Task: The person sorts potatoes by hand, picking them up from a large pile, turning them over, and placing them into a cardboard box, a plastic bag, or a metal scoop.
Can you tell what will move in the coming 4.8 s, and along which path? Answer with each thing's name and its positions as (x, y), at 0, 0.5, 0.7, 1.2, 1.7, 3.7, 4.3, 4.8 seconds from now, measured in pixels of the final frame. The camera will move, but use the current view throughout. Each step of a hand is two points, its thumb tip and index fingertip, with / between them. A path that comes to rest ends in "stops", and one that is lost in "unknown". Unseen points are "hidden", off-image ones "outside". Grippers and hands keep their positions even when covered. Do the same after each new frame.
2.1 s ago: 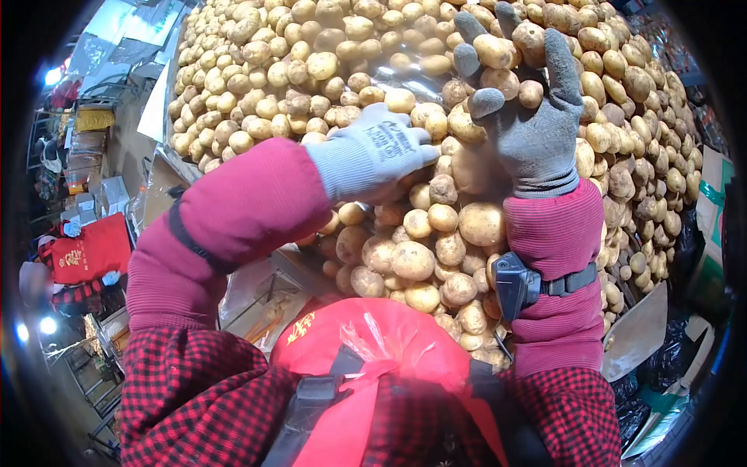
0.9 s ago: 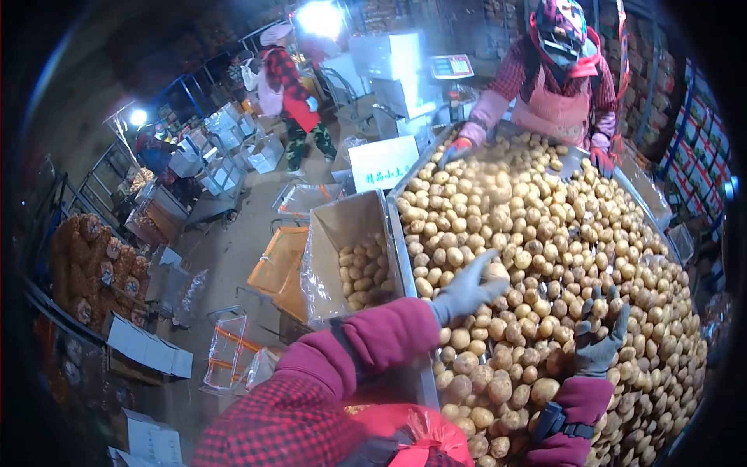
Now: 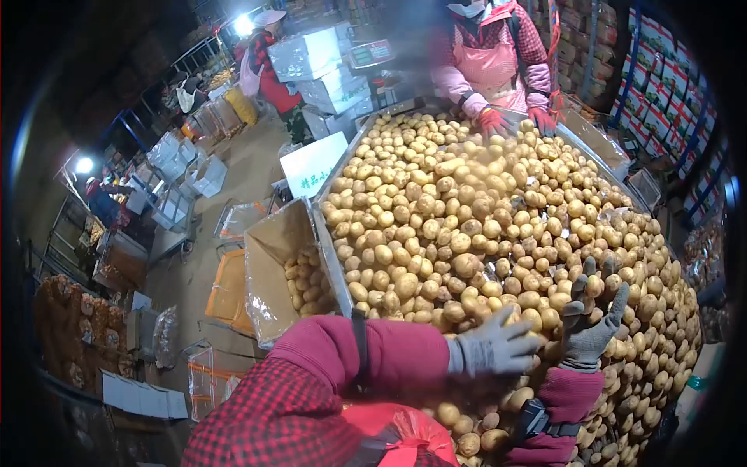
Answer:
handful of small potatoes: (599, 294) (592, 294) (592, 294) (590, 296) (583, 294) (552, 314) outside outside
left hand: (509, 371)/(530, 356) (497, 306)/(520, 304) (502, 274)/(525, 269) (516, 198)/(520, 180) (470, 298)/(498, 299) (409, 359)/(417, 334) (410, 351)/(417, 329) (409, 346)/(415, 326)
right hand: (623, 292)/(611, 262) (617, 297)/(605, 266) (617, 290)/(600, 262) (617, 290)/(601, 264) (608, 288)/(593, 262) (524, 323)/(533, 295) unknown

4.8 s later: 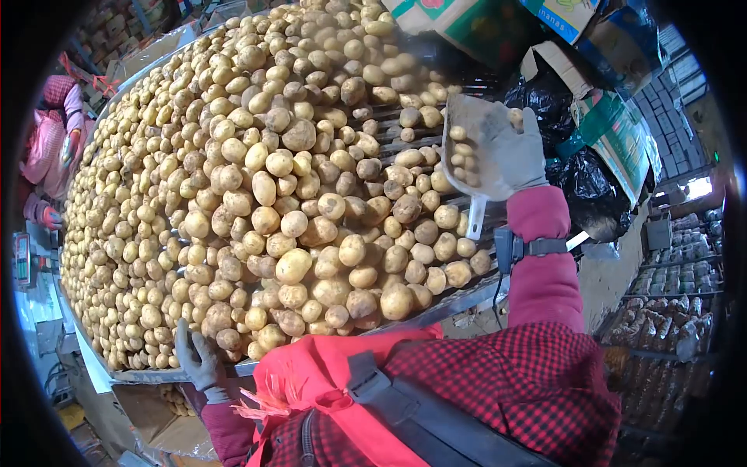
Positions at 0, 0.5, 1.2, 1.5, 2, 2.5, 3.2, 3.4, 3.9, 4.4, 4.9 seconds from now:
yellow potato: (515, 118) (310, 121) (192, 228) stops
round yellow potato: hidden hidden hidden hidden hidden hidden (194, 347) (192, 366) (189, 406) (247, 462) outside
left hand: (194, 333)/(181, 321) (198, 335)/(181, 322) (234, 323)/(219, 301) (159, 272)/(145, 253) (144, 300)/(133, 284) (208, 325)/(203, 303) (190, 353)/(185, 325) (186, 373)/(181, 344) (180, 419)/(175, 398) outside/(238, 459) outside
right hand: (522, 114)/(494, 108) (304, 99)/(277, 107) (187, 229)/(183, 231) (186, 223)/(183, 226) (187, 219)/(184, 225) (188, 221)/(183, 227) (225, 334)/(204, 323) (250, 340)/(216, 341) (215, 324)/(202, 305) (210, 326)/(199, 305) (209, 335)/(200, 310)

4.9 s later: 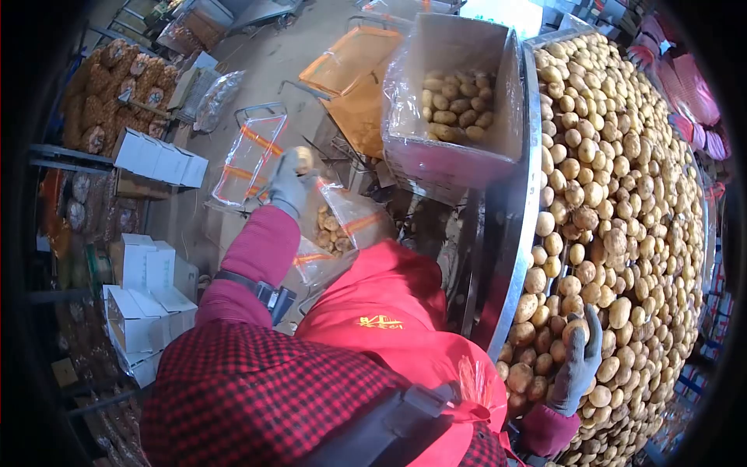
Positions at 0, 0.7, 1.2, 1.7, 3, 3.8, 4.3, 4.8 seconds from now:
large oval potato: (575, 334) (613, 391) (594, 401) (593, 399) (597, 402) (603, 353) (578, 318) (575, 313)
small yellow potato: hidden hidden hidden hidden hidden (607, 299) (420, 170) (306, 223)
left hand: (296, 154)/(303, 151) (534, 283)/(561, 275) (587, 274)/(600, 263) (555, 328)/(574, 341) (539, 373)/(553, 354) (617, 306)/(617, 293) (425, 180)/(434, 163) (308, 220)/(305, 206)
right hand: (578, 328)/(587, 308) (628, 403)/(628, 372) (610, 412)/(614, 381) (597, 397)/(618, 392) (607, 405)/(619, 382) (624, 343)/(619, 314) (601, 309)/(599, 286) (577, 309)/(589, 282)

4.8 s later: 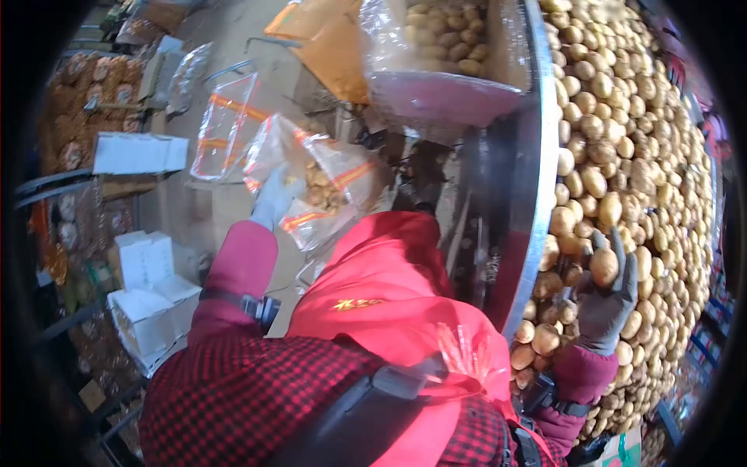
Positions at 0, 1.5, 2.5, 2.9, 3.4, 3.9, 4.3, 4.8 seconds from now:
large oval potato: (603, 266) (327, 125) hidden hidden hidden hidden hidden hidden
left hand: (293, 180)/(288, 165) (346, 132)/(320, 99) outside (627, 235)/(662, 224) (672, 155)/(686, 148) (684, 132)/(687, 121) (646, 212)/(662, 228) (653, 199)/(663, 196)
right hand: (606, 263)/(617, 232) (599, 222)/(579, 194) (647, 275)/(631, 247) (683, 265)/(673, 238) (677, 274)/(663, 247) stops

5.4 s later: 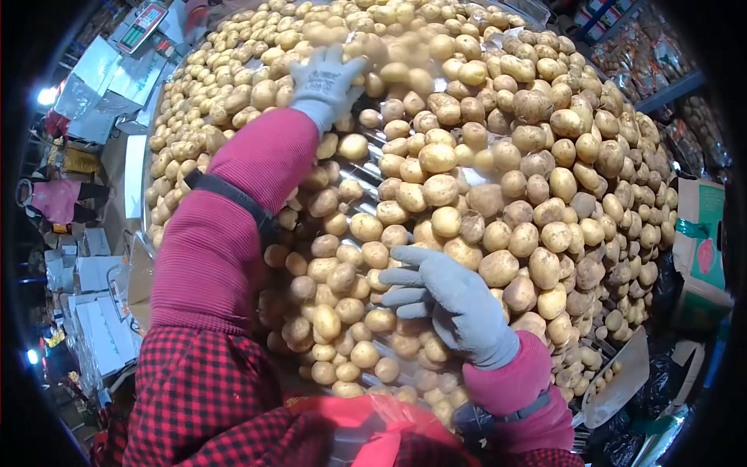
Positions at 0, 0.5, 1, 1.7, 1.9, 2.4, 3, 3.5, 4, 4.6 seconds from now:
left hand: (355, 86)/(361, 62) (336, 43)/(335, 26) (475, 64)/(486, 53) (341, 113)/(344, 101) (300, 105)/(302, 97) (268, 86)/(280, 78) (279, 133)/(287, 109) (406, 73)/(403, 48) (431, 49)/(440, 30) (425, 69)/(428, 44)
right hand: (428, 262)/(393, 253) (428, 264)/(393, 253) (418, 267)/(390, 256) (426, 265)/(389, 257) (424, 265)/(390, 257) (425, 266)/(388, 259) (417, 269)/(387, 256) (418, 266)/(386, 258) (415, 268)/(385, 257) (411, 272)/(383, 257)

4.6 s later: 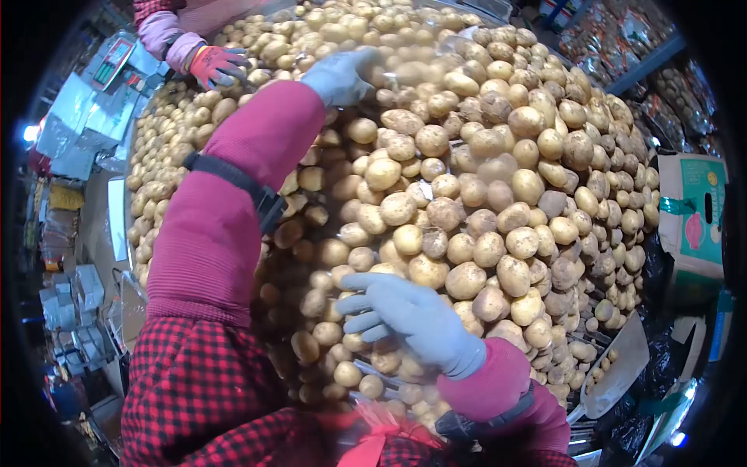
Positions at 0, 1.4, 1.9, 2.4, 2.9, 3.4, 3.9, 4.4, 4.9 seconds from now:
oval yellow potato: hidden (195, 443) (236, 464) (163, 385) hidden hidden hidden hidden hidden
left hand: (377, 85)/(380, 58) (188, 451)/(192, 436) outside/(219, 459) (134, 389)/(132, 373) (273, 328)/(244, 285) (277, 213)/(257, 166) (281, 88)/(257, 54) (326, 152)/(317, 130) (312, 349)/(324, 321)
right hand: (371, 296)/(346, 283) (370, 286)/(356, 259) (360, 308)/(351, 266) (371, 291)/(353, 269) (359, 299)/(343, 282) (362, 299)/(341, 286) stops

